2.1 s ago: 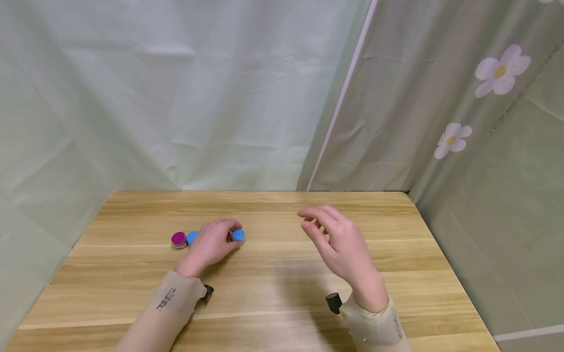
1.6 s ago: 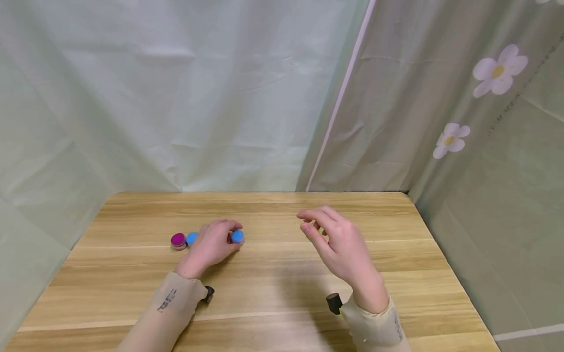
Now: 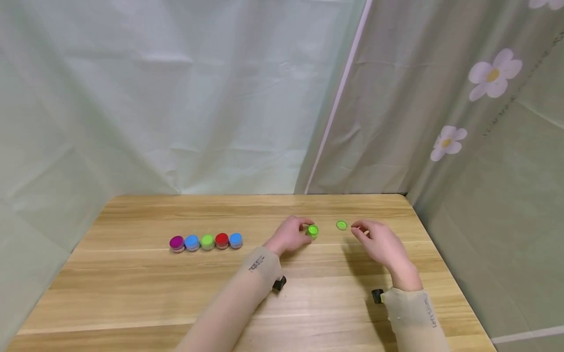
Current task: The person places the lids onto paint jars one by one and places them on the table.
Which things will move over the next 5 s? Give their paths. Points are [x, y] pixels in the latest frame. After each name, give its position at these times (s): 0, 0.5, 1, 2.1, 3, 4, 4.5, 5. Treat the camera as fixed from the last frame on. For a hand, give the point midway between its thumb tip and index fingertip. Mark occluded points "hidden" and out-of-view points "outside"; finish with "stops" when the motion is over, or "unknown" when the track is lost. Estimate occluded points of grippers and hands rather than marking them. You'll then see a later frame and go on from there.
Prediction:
small jar of green paint: [313, 232] [308, 232] [288, 230] [279, 232] [288, 238] [287, 239] [288, 242] [291, 242]
green jar lid: [342, 225] [342, 225] [342, 225] hidden [317, 219] [292, 233] stops
left hand: [304, 233] [299, 235] [284, 234] [274, 237] [283, 242] stops
right hand: [343, 229] [341, 230] [333, 222] [324, 221] [308, 222] [281, 235] [280, 238] [279, 241]

